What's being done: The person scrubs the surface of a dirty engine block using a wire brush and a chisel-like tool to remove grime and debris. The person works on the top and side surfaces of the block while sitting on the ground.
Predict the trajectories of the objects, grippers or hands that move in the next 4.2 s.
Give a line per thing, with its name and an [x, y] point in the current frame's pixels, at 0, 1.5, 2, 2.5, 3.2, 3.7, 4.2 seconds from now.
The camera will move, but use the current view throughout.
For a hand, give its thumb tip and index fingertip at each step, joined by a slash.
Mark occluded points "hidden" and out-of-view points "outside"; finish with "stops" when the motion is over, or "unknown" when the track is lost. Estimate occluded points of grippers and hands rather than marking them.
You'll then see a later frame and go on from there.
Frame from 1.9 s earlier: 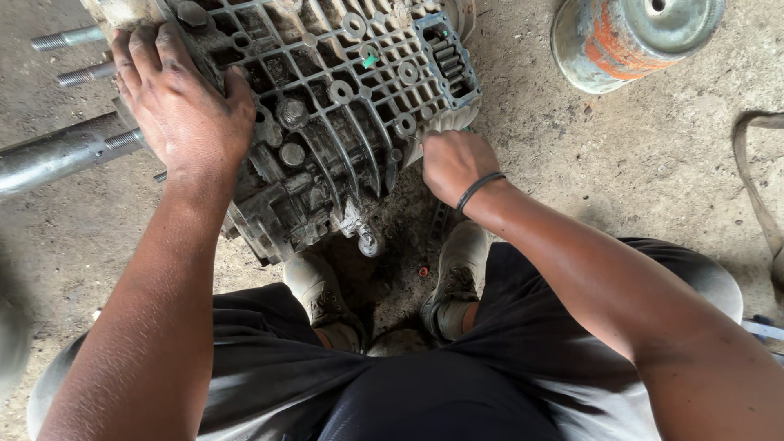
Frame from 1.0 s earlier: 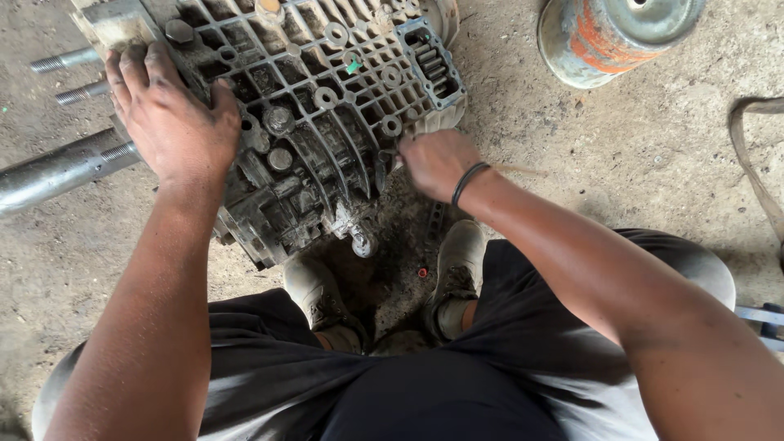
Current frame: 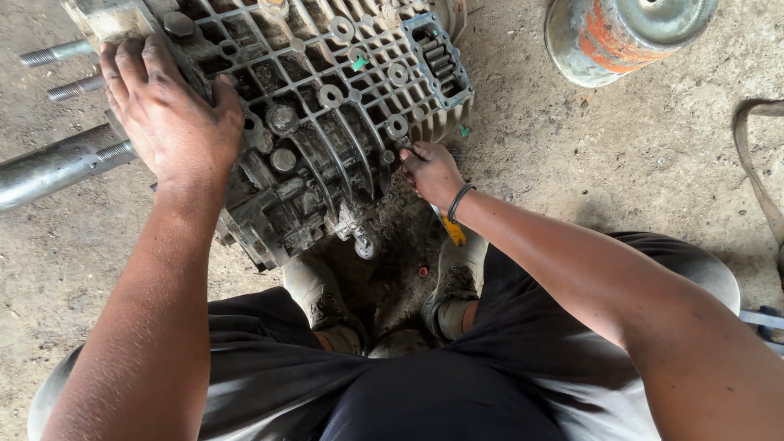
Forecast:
yellow metal scraper blade: [437, 202] [468, 188] [472, 187] [416, 220] [426, 221] [435, 222] [442, 197]
right hand: [400, 151]/[407, 168] [418, 143]/[418, 151] [412, 148]/[417, 160] [406, 160]/[398, 170] [406, 150]/[408, 159] [409, 151]/[411, 165] [409, 151]/[406, 151]

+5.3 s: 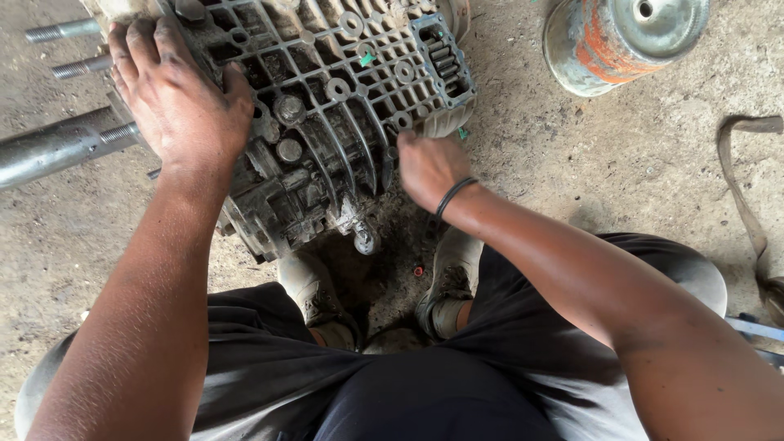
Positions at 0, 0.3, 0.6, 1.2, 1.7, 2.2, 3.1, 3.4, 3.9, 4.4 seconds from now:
yellow metal scraper blade: hidden hidden hidden hidden [444, 220] [388, 181] [415, 237] [416, 237] [418, 239] [422, 229]
ribbed metal engine block: [311, 96] [309, 92] [311, 94] [309, 92] [299, 92] [304, 90] [292, 82] stops
left hand: [217, 74]/[142, 21] [218, 69]/[142, 17] [222, 68]/[139, 13] [201, 80]/[148, 24] [204, 64]/[131, 11] [209, 61]/[133, 13] [185, 62]/[138, 12] [181, 63]/[131, 14] [182, 67]/[126, 11] [181, 63]/[132, 16]
right hand: [420, 152]/[418, 141] [422, 156]/[411, 148] [427, 165]/[429, 167] [432, 160]/[431, 152] [405, 151]/[409, 176] [397, 159]/[394, 176] [380, 166]/[381, 191] [379, 163]/[383, 192] [378, 170]/[384, 195] [380, 166]/[389, 191]

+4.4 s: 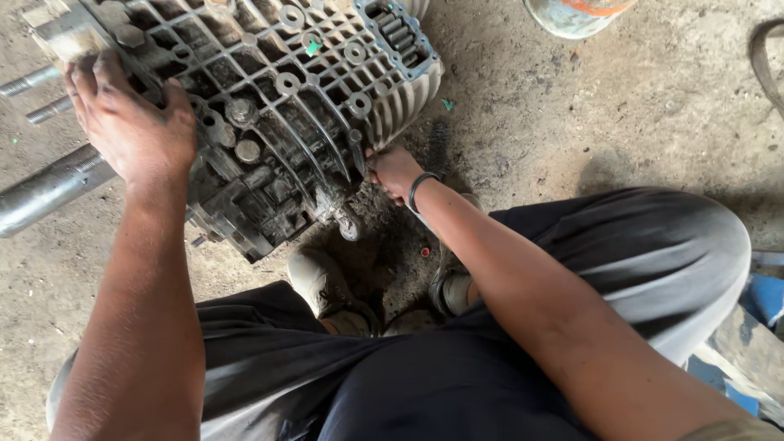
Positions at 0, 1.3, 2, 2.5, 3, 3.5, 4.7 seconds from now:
yellow metal scraper blade: [416, 213] hidden hidden [442, 177] [389, 154] hidden [397, 222]
left hand: [156, 93]/[105, 60] [147, 92]/[104, 59] [148, 101]/[108, 65] [157, 95]/[105, 60] [149, 96]/[109, 59] [151, 91]/[108, 52] [177, 96]/[127, 94]
right hand: [366, 157]/[376, 180] [376, 169]/[380, 183] [375, 139]/[390, 163] [385, 170]/[389, 172] [381, 137]/[384, 153] [376, 179]/[378, 187] [369, 176]/[376, 189]

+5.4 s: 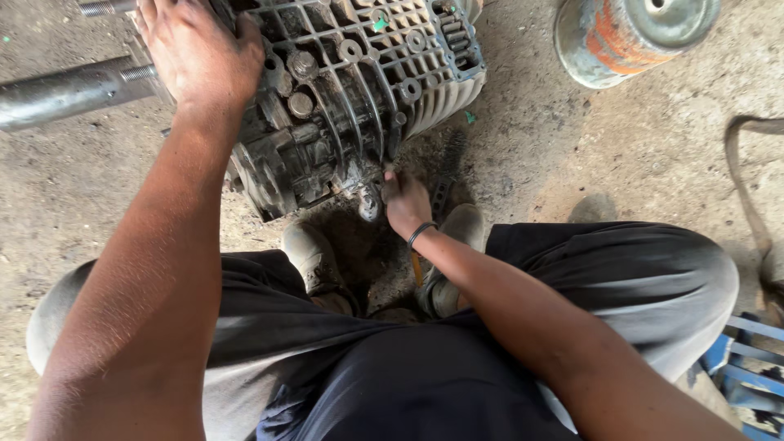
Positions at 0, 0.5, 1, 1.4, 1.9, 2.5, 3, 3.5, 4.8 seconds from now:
yellow metal scraper blade: [409, 239] [412, 240] [407, 182] [413, 195] [412, 208] [407, 205] [405, 184] [403, 161] [400, 169]
left hand: [232, 24]/outside [232, 25]/outside [236, 23]/outside [229, 19]/outside [234, 23]/outside [233, 21]/outside [234, 16]/outside [239, 26]/[193, 3] [230, 24]/outside
right hand: [390, 163]/[396, 184] [390, 168]/[395, 188] [394, 164]/[406, 176] [401, 168]/[414, 177] [393, 166]/[400, 180] [387, 169]/[397, 182] [392, 172]/[403, 184] stops

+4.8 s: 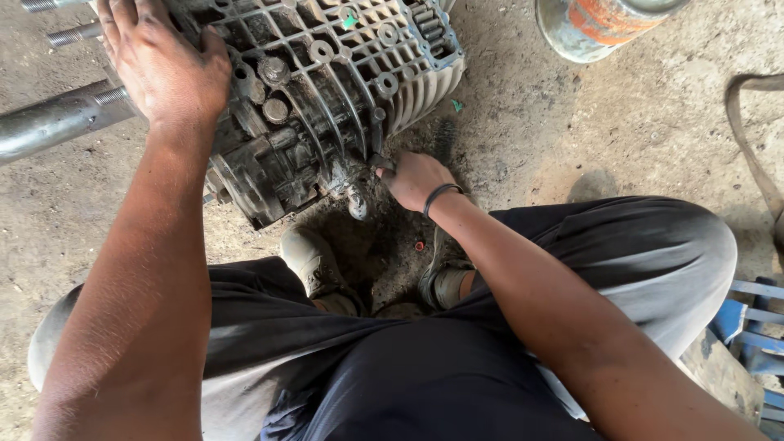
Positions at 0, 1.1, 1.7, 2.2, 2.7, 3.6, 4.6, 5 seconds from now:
yellow metal scraper blade: [392, 167] hidden [435, 190] [390, 174] [400, 191] [416, 219] [389, 156] hidden
ribbed metal engine block: [296, 62] [299, 61] [293, 59] [296, 56] [295, 55] [293, 58] [287, 45] [281, 50]
left hand: [204, 39]/outside [199, 41]/outside [185, 40]/outside [186, 44]/outside [186, 42]/outside [188, 38]/outside [165, 37]/outside [157, 46]/outside
right hand: [378, 164]/[400, 177] [374, 170]/[384, 185] [399, 174]/[393, 159] [396, 182]/[383, 168] [407, 189]/[396, 172] [382, 164]/[390, 185] [403, 166]/[399, 148] [405, 165]/[399, 146]

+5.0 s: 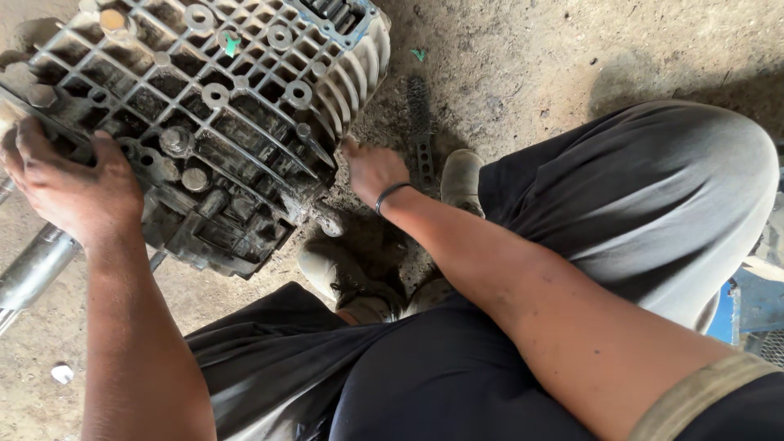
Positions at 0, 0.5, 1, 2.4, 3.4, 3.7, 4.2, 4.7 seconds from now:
yellow metal scraper blade: hidden hidden hidden [353, 171] [354, 145] [364, 121] [361, 177] [295, 175]
ribbed metal engine block: [196, 114] [194, 112] [201, 116] [200, 119] [203, 120] [202, 129] [196, 140] [179, 158]
left hand: [88, 169]/[39, 132] [81, 153]/[24, 124] [94, 161]/[30, 129] [93, 150]/[23, 129] [101, 140]/[27, 126] [102, 147]/[32, 133] [115, 158]/[41, 144] [225, 177]/[198, 137]
right hand: [363, 165]/[353, 147] [361, 165]/[351, 146] [370, 170]/[351, 146] [352, 179]/[358, 182] [348, 142]/[346, 131] [355, 128]/[363, 105] [301, 132]/[286, 97] [294, 162]/[301, 158]

